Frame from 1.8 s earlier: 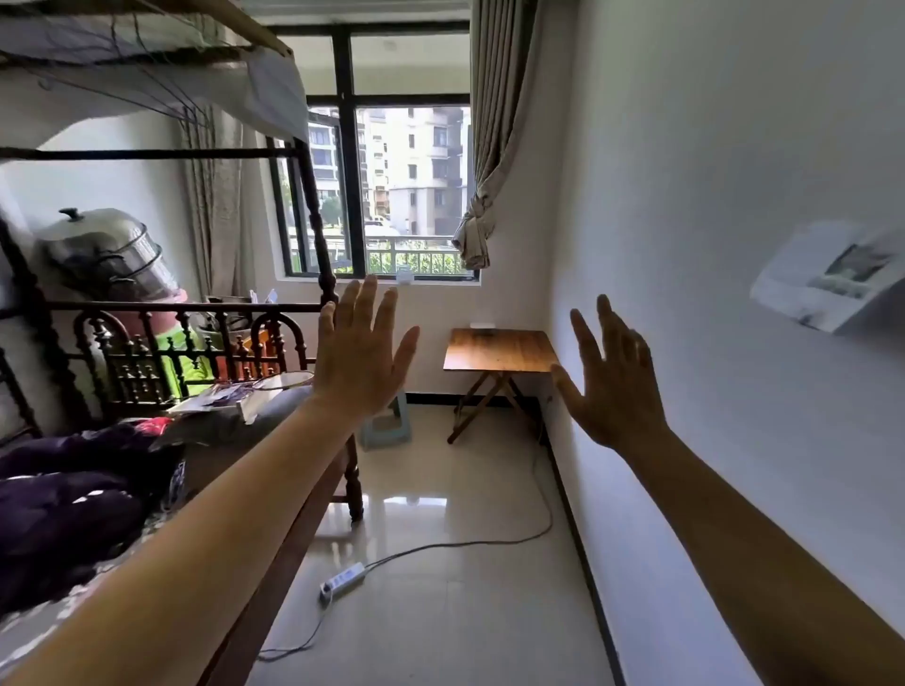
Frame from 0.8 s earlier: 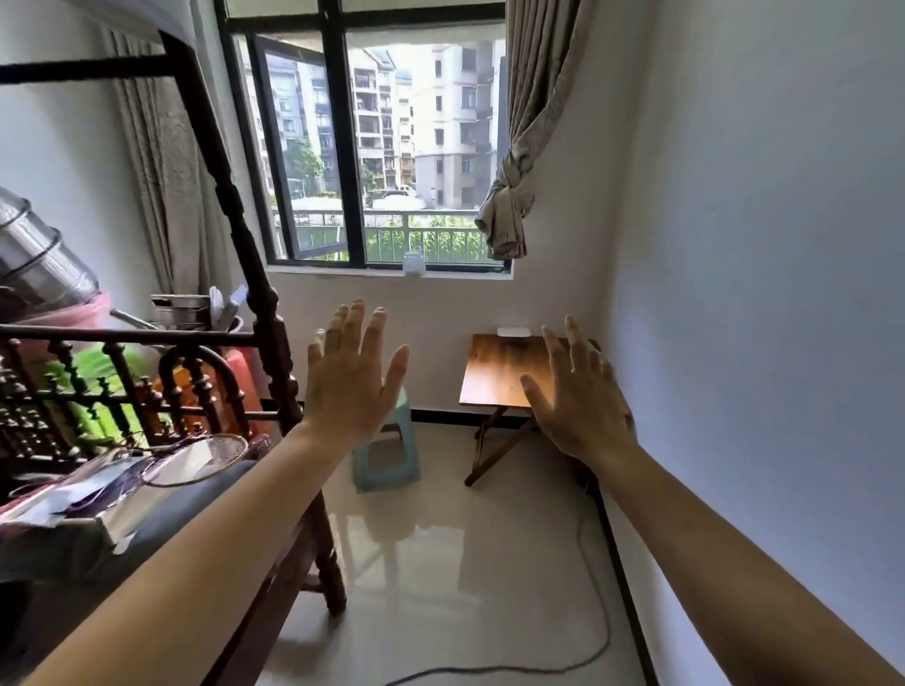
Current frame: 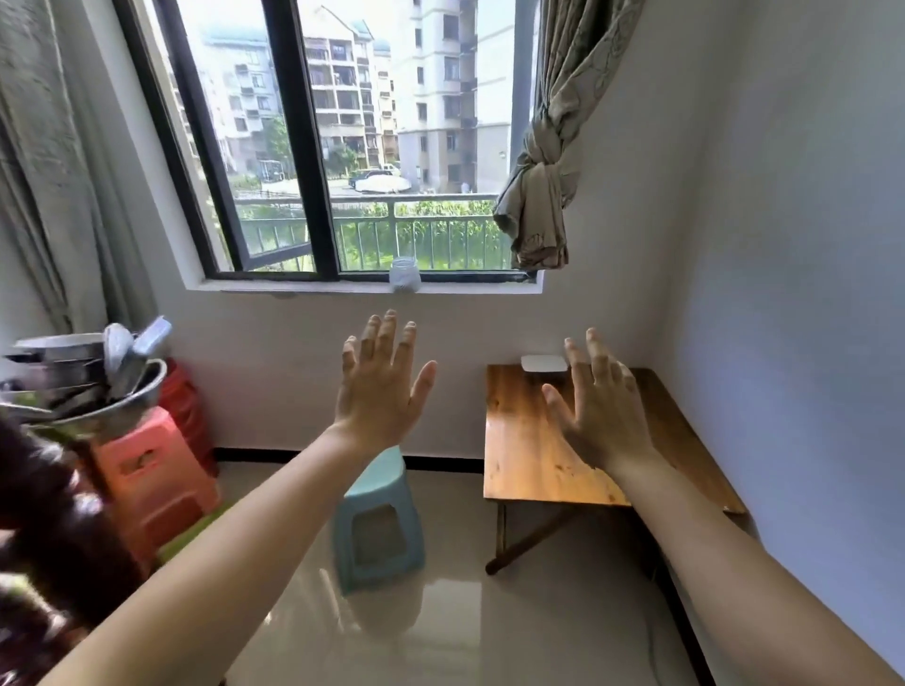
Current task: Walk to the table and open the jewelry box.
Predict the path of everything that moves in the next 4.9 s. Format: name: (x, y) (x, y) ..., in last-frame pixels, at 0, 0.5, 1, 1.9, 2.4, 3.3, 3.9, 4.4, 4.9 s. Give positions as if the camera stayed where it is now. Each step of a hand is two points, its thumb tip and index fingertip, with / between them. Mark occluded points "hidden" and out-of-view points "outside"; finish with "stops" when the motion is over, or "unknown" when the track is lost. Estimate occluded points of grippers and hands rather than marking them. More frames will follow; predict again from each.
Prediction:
clear jewelry box with white lid: (544, 368) (544, 368) (544, 368) (544, 368) (544, 368) (539, 367) (523, 399) (514, 393) (524, 401)
left hand: (430, 365)/(408, 329) (422, 279)/(409, 257) (489, 282)/(492, 270) (550, 312)/(556, 310) (546, 359)/(552, 356) (527, 376)/(533, 366) (508, 401)/(522, 394) (516, 367)/(522, 374) (525, 382)/(527, 384)
right hand: (545, 388)/(565, 347) (490, 301)/(507, 275) (529, 311)/(555, 297) (583, 326)/(608, 323) (569, 372)/(585, 376) (549, 373)/(566, 373) (525, 413)/(542, 417) stops

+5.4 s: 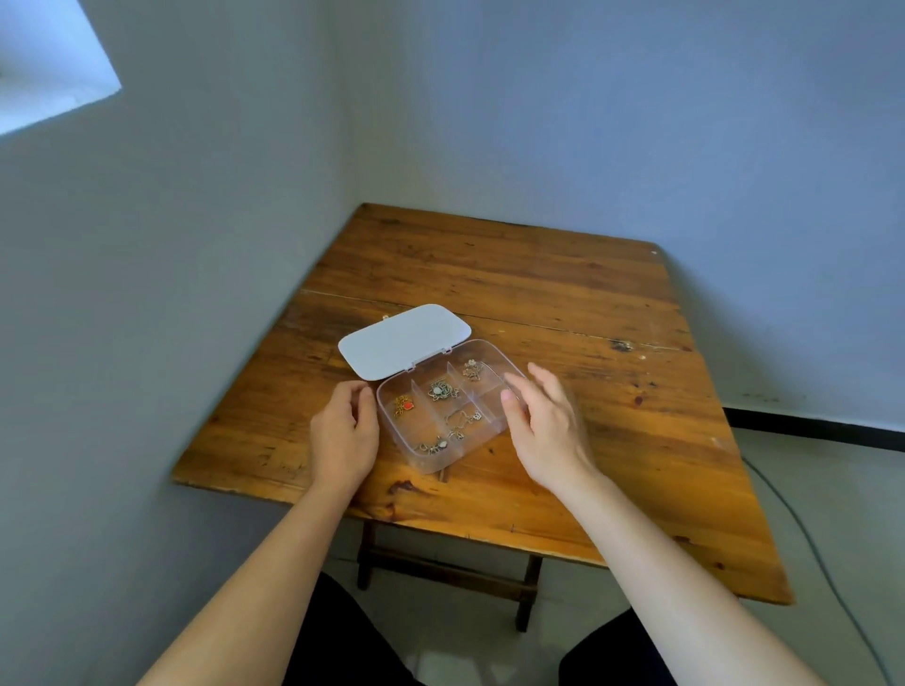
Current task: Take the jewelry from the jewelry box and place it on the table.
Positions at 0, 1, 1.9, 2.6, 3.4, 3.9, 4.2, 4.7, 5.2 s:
gold necklace with orange pendant: (404, 406) hidden (450, 396) (534, 412) (606, 421) (598, 424) stops
silver necklace with round pendant: (443, 392) (433, 391) (620, 313) (651, 451) stops
left hand: (365, 390)/(369, 385) (391, 392)/(390, 392) (508, 328)/(513, 326) (619, 439)/(620, 442) (594, 425)/(599, 422) (462, 393)/(467, 389) (429, 444)/(427, 438) (410, 431)/(415, 423) (413, 426)/(420, 424)
right hand: (508, 391)/(509, 373) (439, 388)/(434, 379) (627, 299)/(623, 295) (659, 433)/(652, 424) (656, 453)/(656, 428) (608, 402)/(597, 384) (507, 403)/(491, 389) (472, 413)/(446, 406) (461, 421)/(451, 426)

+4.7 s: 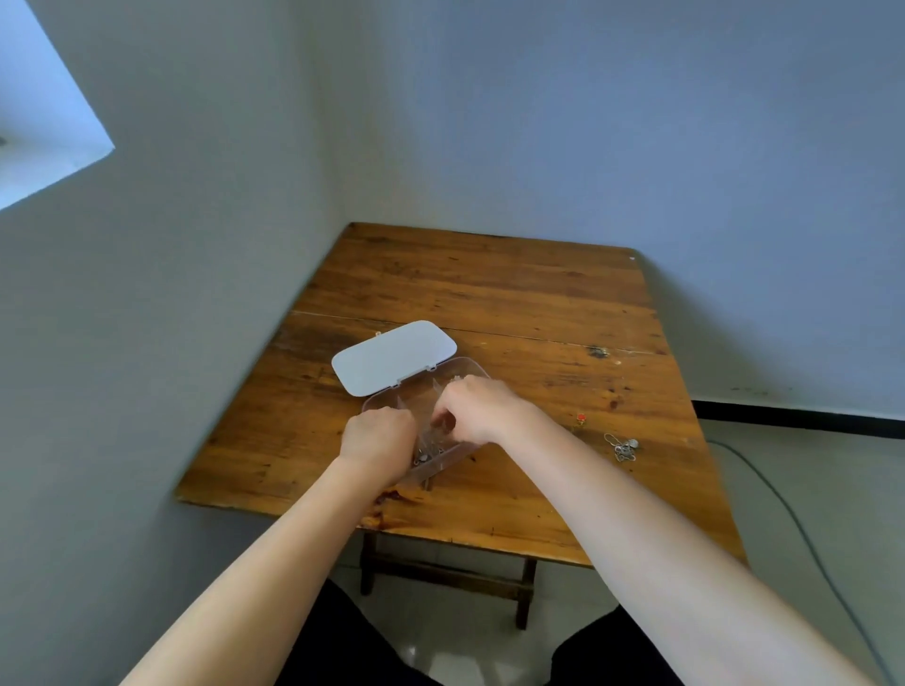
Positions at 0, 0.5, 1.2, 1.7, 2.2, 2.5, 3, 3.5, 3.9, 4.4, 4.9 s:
silver chain with white pendant: (420, 457) (421, 456) (387, 354) (470, 337) (535, 428) (517, 421) (530, 443) (537, 460) stops
thin silver chain with small charm: (443, 430) (442, 436) (468, 343) (597, 334) (672, 429) (643, 493) (644, 495) (644, 491) stops
small pale silver necklace: (460, 385) (460, 385) (460, 385) (460, 385) (460, 385) (460, 385) (460, 385) (460, 385) (483, 363) (517, 333) (557, 297)
left hand: (396, 443)/(401, 435) (399, 439)/(406, 436) (399, 346)/(405, 351) (469, 321)/(480, 326) (545, 396)/(553, 402) (565, 448)/(568, 454) (513, 449)/(519, 438) (428, 421)/(424, 386) (405, 391)/(404, 358) (402, 393)/(400, 362) (433, 375)/(421, 350)
right hand: (453, 425)/(430, 418) (444, 432)/(436, 436) (500, 333)/(490, 339) (610, 313)/(603, 314) (684, 386)/(670, 372) (644, 457)/(629, 443) (643, 445)/(626, 425) (522, 406)/(508, 385) (468, 378)/(455, 377) (455, 375)/(451, 377) (569, 286)/(569, 274)

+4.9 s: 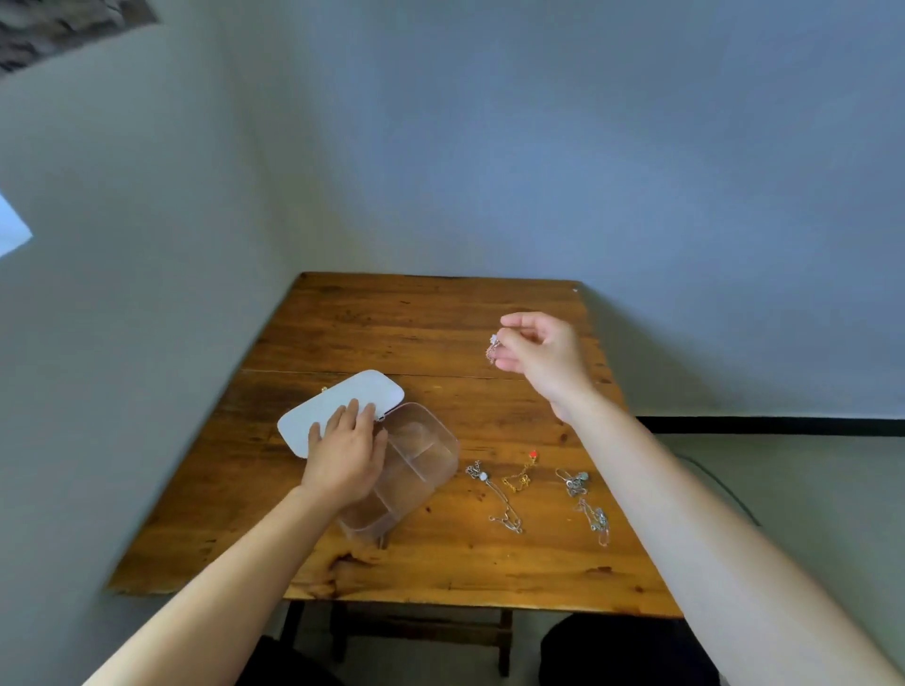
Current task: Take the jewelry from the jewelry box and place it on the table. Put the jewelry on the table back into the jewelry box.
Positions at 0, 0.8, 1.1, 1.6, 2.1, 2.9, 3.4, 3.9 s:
silver chain with white pendant: (493, 495) (493, 495) (493, 495) (479, 479) (486, 500) (473, 511) (426, 480) (370, 442)
thin silver chain with small charm: (597, 521) (597, 521) (597, 521) (585, 515) (585, 525) (583, 529) (558, 526) (532, 523)
small pale silver necklace: (493, 344) (537, 415) stops
left hand: (382, 428)/(370, 402) (477, 440)/(470, 425) (491, 444)/(480, 425) (521, 552)/(512, 512) (496, 552)/(496, 550) (485, 524)/(473, 497) (450, 485)/(456, 492) (367, 444)/(372, 449)
right hand: (502, 333)/(501, 323) (564, 412)/(555, 400) (591, 468)/(584, 453) (589, 537)/(595, 520) (596, 529)/(592, 530) (569, 534)/(571, 507) (563, 525)/(560, 496) (531, 503)/(528, 515)

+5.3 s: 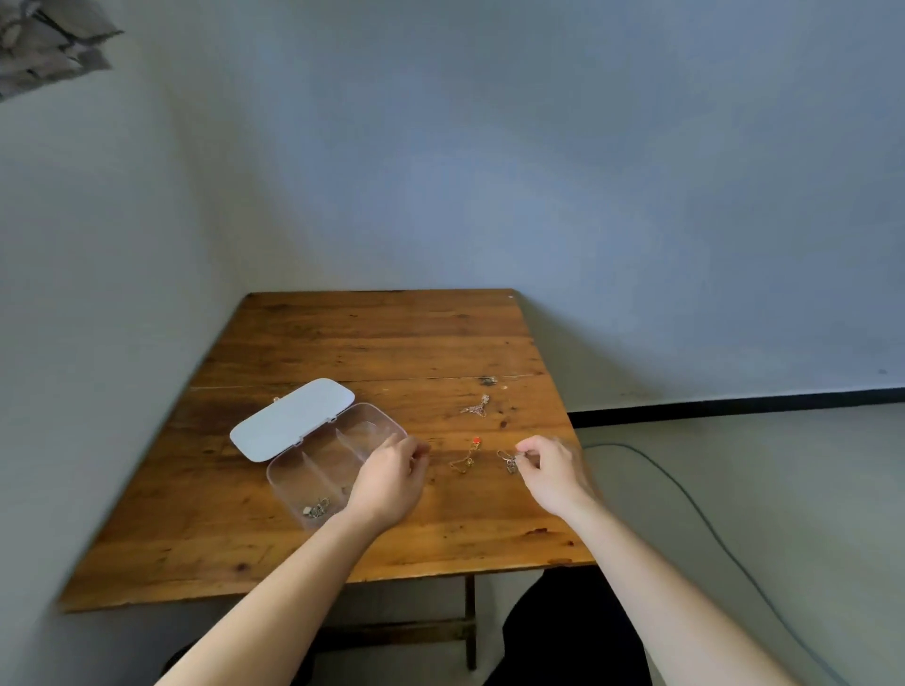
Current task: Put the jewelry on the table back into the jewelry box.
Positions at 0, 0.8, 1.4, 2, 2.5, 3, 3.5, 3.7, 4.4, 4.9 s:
gold necklace with orange pendant: (468, 455) (471, 448) (458, 455) (368, 390) (335, 442) (325, 440) (320, 445) (337, 433) (351, 480) hidden
silver necklace with round pendant: (509, 460) (518, 463) (519, 442) (423, 402) (393, 419) (377, 389) (388, 459) stops
left hand: (424, 453)/(428, 448) (450, 478)/(459, 466) (437, 436)/(437, 444) (340, 373)/(339, 371) (317, 405)/(319, 395) (311, 414)/(313, 406) (314, 399)/(316, 393) (319, 381)/(322, 375) (349, 452)/(358, 442) (428, 409)/(433, 392)
right hand: (521, 454)/(515, 447) (523, 459)/(521, 459) (519, 398)/(520, 405) (435, 355)/(434, 351) (389, 376)/(386, 371) (374, 337)/(373, 330) (397, 432)/(385, 426) (406, 430)/(398, 419) (423, 464)/(418, 449) (482, 416)/(496, 390)

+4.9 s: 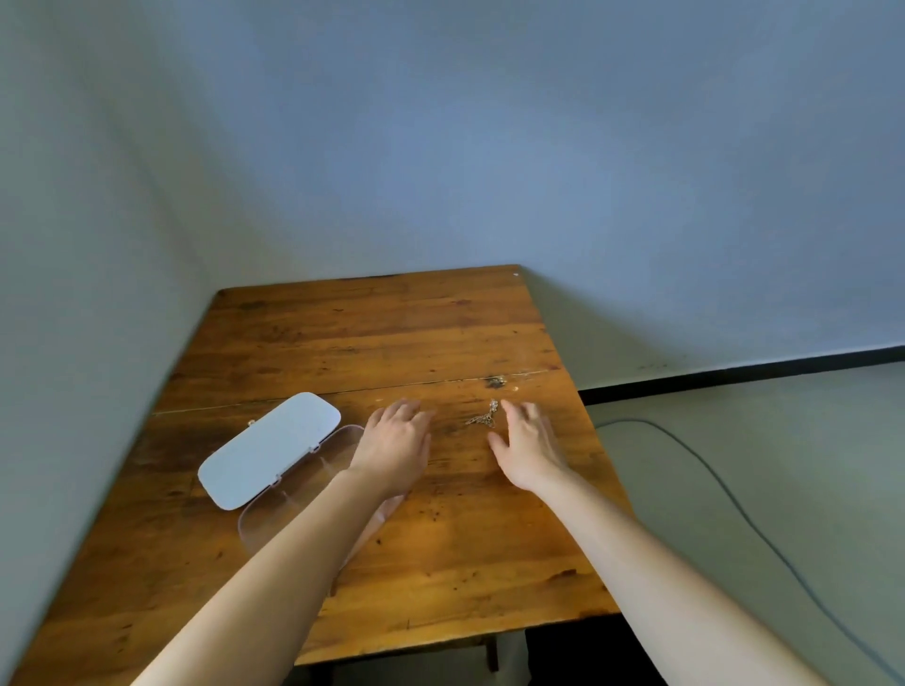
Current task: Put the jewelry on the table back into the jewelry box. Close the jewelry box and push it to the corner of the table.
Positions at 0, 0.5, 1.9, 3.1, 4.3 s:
clear jewelry box with white lid: (308, 495) (308, 495) (316, 503) (313, 524) (101, 511)
small pale silver necklace: (485, 414) (485, 413) (476, 359) stops
left hand: (427, 429)/(431, 405) (423, 433)/(430, 411) (244, 471)/(184, 464) (273, 594)/(279, 552) (169, 531)/(133, 489)
right hand: (490, 430)/(505, 396) (487, 398)/(488, 410) (379, 447)/(403, 427) (410, 474)/(399, 465) (358, 559)/(358, 512)

